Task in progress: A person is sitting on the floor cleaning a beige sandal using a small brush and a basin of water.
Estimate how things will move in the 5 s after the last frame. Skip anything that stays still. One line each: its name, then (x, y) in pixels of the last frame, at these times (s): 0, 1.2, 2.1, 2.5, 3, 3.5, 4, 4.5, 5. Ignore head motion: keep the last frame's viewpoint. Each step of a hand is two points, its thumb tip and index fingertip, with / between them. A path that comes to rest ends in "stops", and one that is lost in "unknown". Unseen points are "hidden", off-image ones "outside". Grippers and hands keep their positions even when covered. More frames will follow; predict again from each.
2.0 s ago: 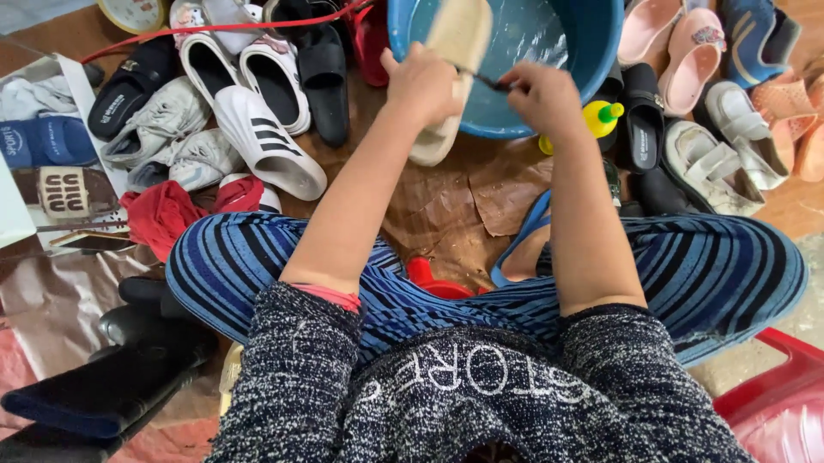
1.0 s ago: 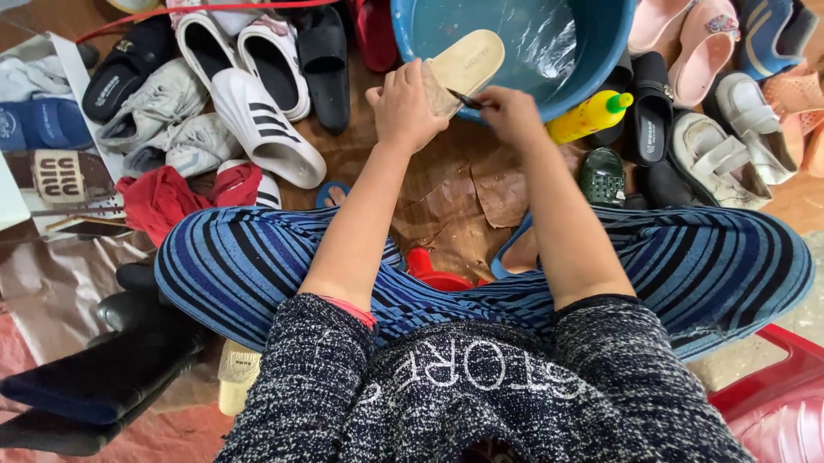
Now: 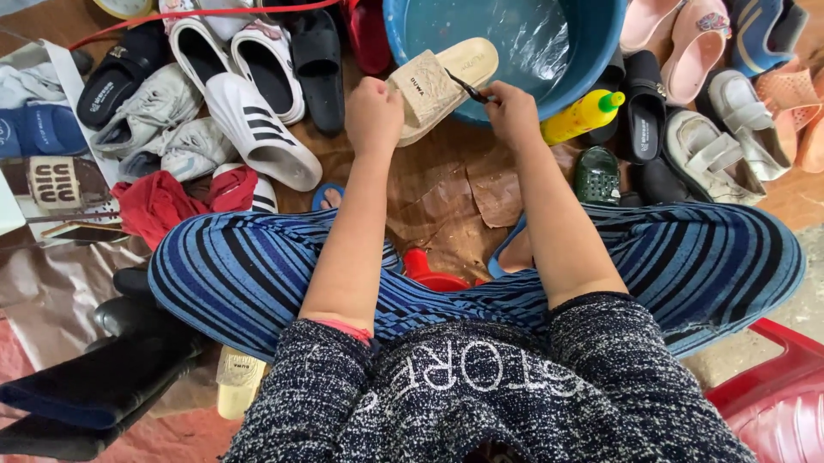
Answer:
beige slide sandal: (435, 87) (414, 73) (430, 75) (430, 77) (430, 76) (414, 79) stops
small black brush: (469, 89) (429, 88) (448, 79) (434, 84) (440, 78) (444, 101) (475, 79) (469, 60) (439, 94)
left hand: (392, 94)/(386, 95) (362, 71)/(407, 60) (423, 113)/(415, 89) (427, 114)/(419, 91) (425, 110)/(416, 89) (389, 108)/(375, 82) (384, 111)/(383, 89) (386, 112)/(382, 88) (386, 108)/(376, 90)
right hand: (493, 108)/(483, 95) (460, 109)/(450, 92) (482, 92)/(470, 79) (472, 100)/(460, 85) (478, 94)/(465, 80) (464, 107)/(452, 98) (496, 92)/(482, 82) (494, 90)/(484, 75) (464, 104)/(450, 95)

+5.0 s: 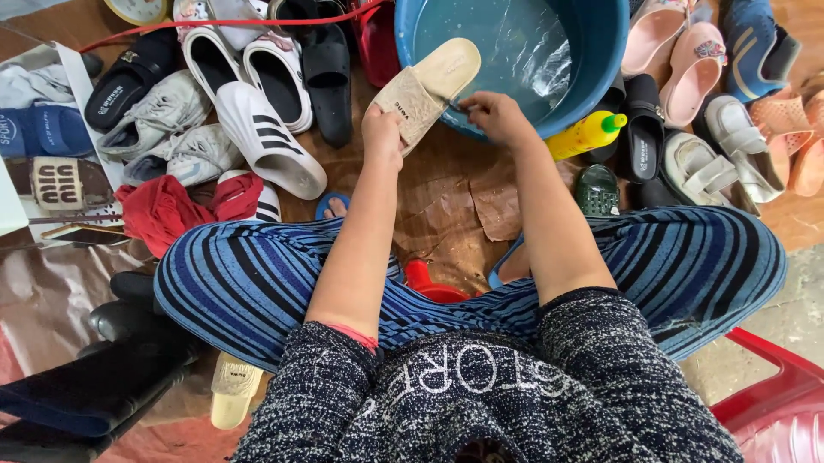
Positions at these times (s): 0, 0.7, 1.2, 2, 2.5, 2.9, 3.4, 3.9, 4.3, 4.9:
small black brush: (451, 104) (468, 107) (476, 97) (462, 109) (458, 89) (471, 79) (475, 68) (461, 75) (466, 73) (426, 85)
left hand: (399, 115)/(389, 97) (400, 113)/(390, 96) (397, 119)/(394, 97) (401, 115)/(391, 97) (397, 120)/(397, 97) (398, 117)/(398, 101) (400, 117)/(400, 95) (409, 114)/(404, 93) (414, 124)/(420, 102) (416, 120)/(419, 100)
right hand: (475, 115)/(462, 105) (489, 121)/(476, 108) (498, 118)/(487, 102) (481, 120)/(469, 107) (490, 108)/(475, 96) (496, 100)/(482, 90) (500, 97)/(490, 81) (487, 103)/(476, 87) (490, 99)/(479, 81) (462, 113)/(441, 93)

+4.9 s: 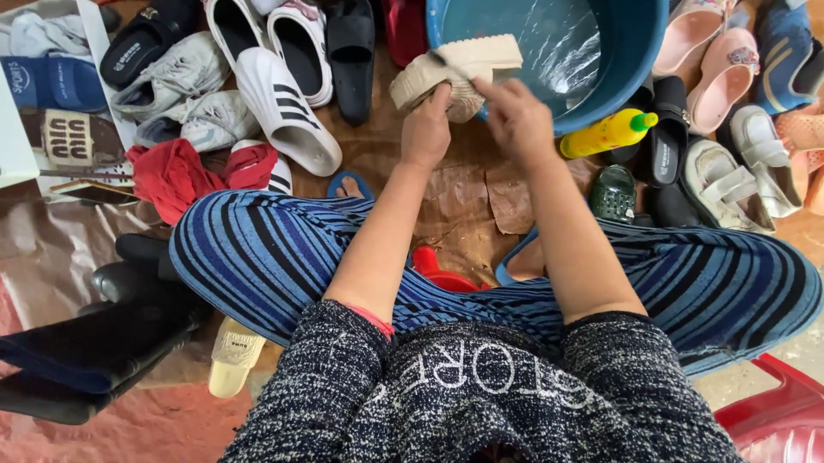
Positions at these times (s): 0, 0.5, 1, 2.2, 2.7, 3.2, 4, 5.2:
small black brush: (461, 72) (452, 81) (496, 63) (509, 55) (463, 74) (542, 60) (485, 98) (508, 96)
left hand: (443, 108)/(449, 87) (440, 112)/(445, 88) (440, 114)/(445, 90) (447, 111)/(451, 87) (444, 107)/(448, 81) (431, 99)/(423, 70) (409, 107)/(419, 79) (420, 97)/(409, 74)
right hand: (494, 105)/(476, 82) (488, 113)/(471, 91) (519, 101)/(510, 75) (533, 99)/(527, 71) (497, 101)/(483, 84) (555, 97)/(554, 74) (507, 122)/(498, 102) (525, 125)/(515, 107)

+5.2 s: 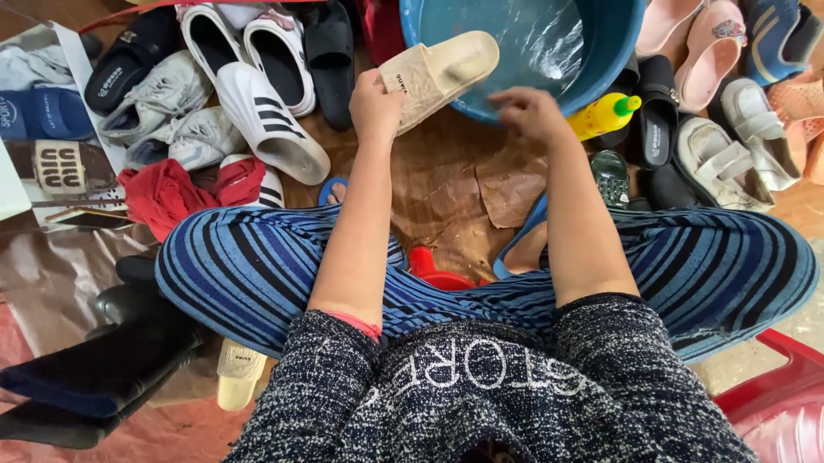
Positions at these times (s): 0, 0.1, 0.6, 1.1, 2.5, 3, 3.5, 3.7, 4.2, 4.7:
small black brush: (483, 87) (466, 96) (471, 61) (452, 73) (455, 66) (486, 52) (491, 68) (467, 82) (512, 63) (515, 59)
left hand: (395, 97)/(382, 75) (395, 98)/(381, 78) (394, 100)/(379, 77) (391, 100)/(381, 81) (363, 93)/(361, 90) (362, 94)/(359, 92) (365, 95)/(366, 93) stops
right hand: (503, 115)/(491, 98) (495, 117)/(483, 103) (495, 86)/(488, 74) (480, 87)/(469, 76) (470, 69)/(458, 62) (524, 67)/(511, 57) (524, 82)/(513, 74) (505, 96)/(491, 82) (547, 82)/(534, 75) (545, 78)/(532, 70)

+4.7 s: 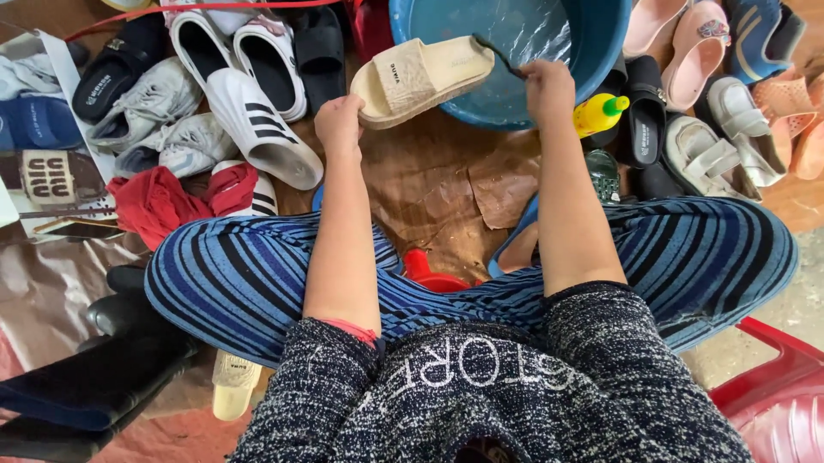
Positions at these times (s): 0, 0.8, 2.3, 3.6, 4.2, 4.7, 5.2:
small black brush: (505, 59) (513, 62) (485, 65) (460, 102) (484, 82) (487, 79) (504, 50)
left hand: (356, 100)/(357, 99) (357, 103)/(360, 100) (359, 112)/(363, 108) (363, 117)/(367, 108) (365, 116)/(369, 109) (366, 119)/(372, 113) (369, 121)/(375, 116)
right hand: (536, 78)/(522, 70) (548, 78)/(533, 72) (519, 80)/(505, 76) (493, 120)/(480, 111) (517, 105)/(503, 91) (518, 102)/(506, 87) (532, 79)/(524, 68)

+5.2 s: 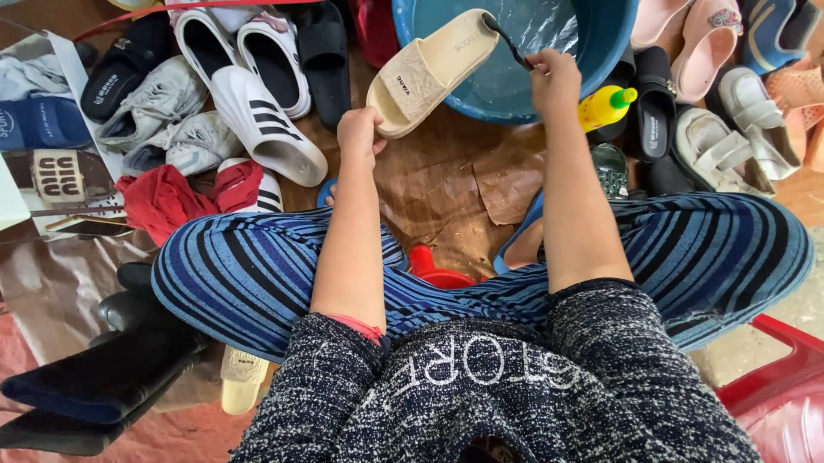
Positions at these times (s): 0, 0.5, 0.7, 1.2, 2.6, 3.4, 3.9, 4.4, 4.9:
small black brush: (510, 44) (494, 45) (458, 84) (497, 43) (481, 49) (474, 64) (459, 80) (466, 81) (476, 45)
left hand: (374, 118)/(380, 113) (373, 118)/(380, 113) (373, 117)/(380, 115) (372, 116)/(377, 110) (374, 114)/(379, 110) (374, 114)/(380, 112) (371, 113)/(377, 110) (360, 94)/(364, 108) (378, 96)/(382, 101)
right hand: (539, 73)/(531, 62) (523, 73)/(514, 62) (481, 94)/(473, 83) (527, 69)/(515, 59) (509, 80)/(497, 70) (507, 84)/(493, 75) (488, 89)/(476, 82) (494, 91)/(479, 83) (505, 75)/(495, 59)

